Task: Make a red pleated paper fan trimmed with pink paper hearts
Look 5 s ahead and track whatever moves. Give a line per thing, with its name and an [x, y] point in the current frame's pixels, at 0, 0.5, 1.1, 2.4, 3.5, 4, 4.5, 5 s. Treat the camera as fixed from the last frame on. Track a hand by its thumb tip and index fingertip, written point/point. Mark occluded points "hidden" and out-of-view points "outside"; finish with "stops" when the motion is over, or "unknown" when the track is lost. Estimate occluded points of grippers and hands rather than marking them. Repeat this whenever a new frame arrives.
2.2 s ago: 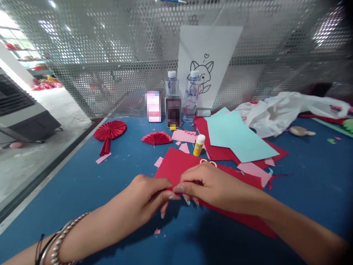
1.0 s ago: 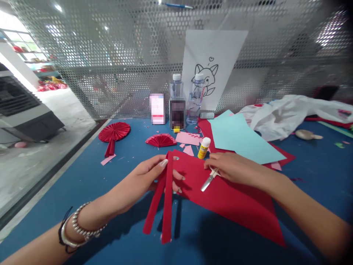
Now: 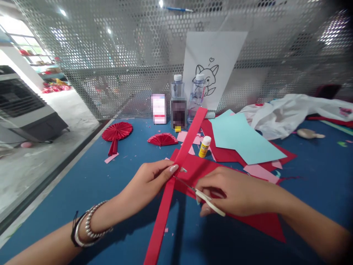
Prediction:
white-handled scissors: [201, 195] [198, 190] [197, 189] [198, 175] stops
red paper strip: [170, 184] [171, 185] [171, 181] [177, 189] [164, 174] [162, 175] [163, 173] [169, 163]
left hand: [178, 167]/[181, 177] [179, 167]/[186, 177] [178, 167]/[180, 178] [171, 160]/[179, 154] [155, 153]/[158, 157] [149, 146]/[155, 147] [154, 145]/[158, 146] [158, 145]/[163, 140]
right hand: [204, 203]/[219, 201] [205, 195]/[211, 201] [202, 194]/[205, 200] [173, 187]/[179, 192] [174, 187]/[177, 184] [173, 188]/[165, 193] [175, 187]/[166, 192] [183, 174]/[178, 177]

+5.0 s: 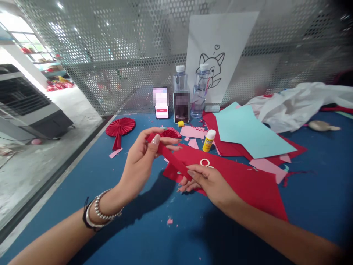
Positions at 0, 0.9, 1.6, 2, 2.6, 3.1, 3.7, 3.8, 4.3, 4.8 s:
white-handled scissors: [205, 164] [199, 171] [211, 172] [202, 185] [200, 192] [198, 191] [204, 177] [201, 181] [207, 170] [205, 180]
red paper strip: [172, 158] [156, 178] [172, 159] [179, 166] [185, 175] [186, 178] [181, 189] [177, 180] [197, 182] [191, 173]
left hand: [161, 138]/[165, 133] [170, 145]/[169, 161] [176, 159]/[168, 176] [183, 170]/[176, 187] [185, 178]/[181, 194] [185, 177]/[180, 192] [189, 200]/[198, 209] [193, 219]/[212, 233] [206, 252]/[226, 244] [194, 177]/[192, 178]
right hand: [187, 168]/[181, 172] [213, 168]/[204, 171] [202, 186]/[206, 174] [192, 215]/[211, 198] [191, 199]/[208, 205] [189, 195]/[198, 204] [192, 169]/[189, 187] [191, 180]/[193, 196] [191, 176]/[192, 182] [189, 188]/[194, 189]

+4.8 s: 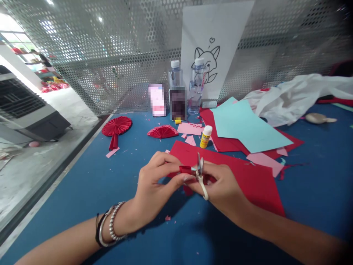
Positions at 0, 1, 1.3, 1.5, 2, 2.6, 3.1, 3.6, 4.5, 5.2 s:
white-handled scissors: [201, 177] [199, 186] [199, 186] [199, 187] [206, 185] [210, 185] [209, 194] [220, 162] [216, 175] [215, 173]
red paper strip: [186, 170] [187, 178] [188, 179] [188, 183] [197, 221] [201, 217] [189, 201] [184, 178] [190, 176] [190, 174]
left hand: [189, 174]/[187, 175] [187, 184]/[190, 183] [189, 185]/[192, 183] [186, 186]/[192, 183] [194, 235]/[200, 245] [196, 254]/[203, 253] [193, 178]/[204, 198] [190, 175]/[193, 194] [192, 178]/[193, 196] [192, 177]/[192, 194]
right hand: [185, 185]/[190, 185] [188, 191]/[189, 190] [188, 189]/[188, 189] [187, 189]/[190, 191] [199, 180]/[189, 180] [204, 175]/[194, 177] [206, 183]/[194, 180] [208, 164]/[208, 157] [210, 181]/[233, 179] [208, 179]/[229, 184]

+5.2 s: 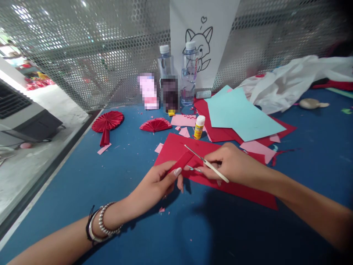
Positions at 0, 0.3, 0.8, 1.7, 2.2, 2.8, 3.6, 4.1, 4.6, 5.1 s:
white-handled scissors: [207, 163] [212, 153] [209, 156] [184, 183] [191, 193] [191, 186] [218, 161] [207, 161] stops
yellow glue stick: [199, 127] [199, 127] [199, 127] [199, 127] [199, 127] [199, 127] [199, 127] [198, 128] [181, 139] [183, 140]
red paper strip: [181, 166] [169, 163] [166, 174] [163, 172] [175, 177] [171, 177] [162, 182] [161, 153] [160, 142] [158, 161]
left hand: [183, 169]/[184, 185] [174, 161]/[181, 163] [167, 175]/[178, 169] [164, 174]/[176, 179] [174, 180]/[187, 184] [166, 163]/[174, 162] [169, 153]/[175, 161] [165, 151]/[172, 145] [155, 148]/[159, 141] [170, 153]/[176, 150]
right hand: [200, 170]/[221, 173] [198, 163]/[202, 164] [195, 164]/[199, 165] [173, 187]/[176, 189] [176, 187]/[186, 193] [178, 194]/[182, 192] [230, 166]/[206, 151] [192, 131]/[195, 126] [178, 143]/[179, 141] [184, 146]/[183, 130]

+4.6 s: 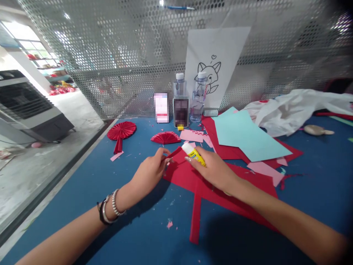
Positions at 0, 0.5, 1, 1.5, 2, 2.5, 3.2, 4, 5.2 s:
yellow glue stick: [194, 154] [199, 156] [200, 163] [200, 174] [214, 145] [170, 170] [165, 182] [167, 176] [158, 194]
red paper strip: [173, 155] [171, 173] [171, 183] [174, 181] [169, 186] [165, 207] [162, 213] [162, 213] [157, 221]
left hand: [168, 160]/[172, 154] [183, 167]/[187, 164] [187, 173]/[189, 156] [186, 174]/[184, 148] [178, 174]/[184, 177] [173, 197]/[177, 198] [172, 197]/[178, 199] [172, 197]/[178, 200] [167, 206]/[171, 215]
right hand: [191, 158]/[190, 155] [197, 161]/[196, 147] [196, 163]/[205, 161] [193, 175]/[203, 173] [204, 149]/[214, 142] [161, 159]/[168, 166] [163, 171]/[169, 188] [168, 165]/[172, 184] [154, 184]/[162, 204]

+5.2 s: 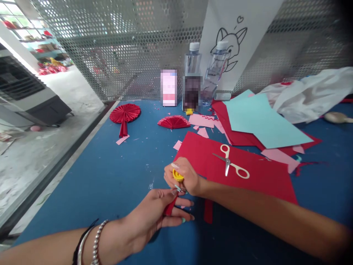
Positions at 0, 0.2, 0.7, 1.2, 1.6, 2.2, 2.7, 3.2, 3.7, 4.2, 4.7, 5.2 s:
yellow glue stick: [178, 178] [179, 174] [193, 143] [204, 128] [210, 117] [206, 123] stops
red paper strip: [172, 202] [173, 199] [177, 185] [163, 146] [164, 137] [171, 132] [189, 131] [194, 148] [194, 158] [201, 163] [202, 169] [200, 171]
half-round red pleated fan with pink trim: [174, 122] [174, 122] [174, 122] [174, 122] [174, 122] [174, 122] [174, 121] [168, 156] [173, 159] [182, 160] stops
left hand: [181, 189]/[185, 197] [180, 188]/[185, 198] [178, 192]/[185, 197] [162, 153]/[160, 166] [161, 146]/[164, 158] [175, 149]/[167, 148] [169, 127]/[173, 120] [165, 182]/[179, 148] [178, 182]/[184, 144] [197, 176]/[188, 150] [196, 176]/[193, 153] [194, 176]/[190, 151]
right hand: [169, 168]/[178, 188] [173, 165]/[180, 183] [195, 126]/[193, 146] [205, 130]/[202, 130] [200, 130]/[196, 135] [170, 136]/[170, 147] [199, 137]/[193, 135] [206, 153]/[198, 147] [209, 162]/[197, 158] [205, 170]/[197, 161] [203, 174]/[195, 164] [201, 176]/[194, 166]

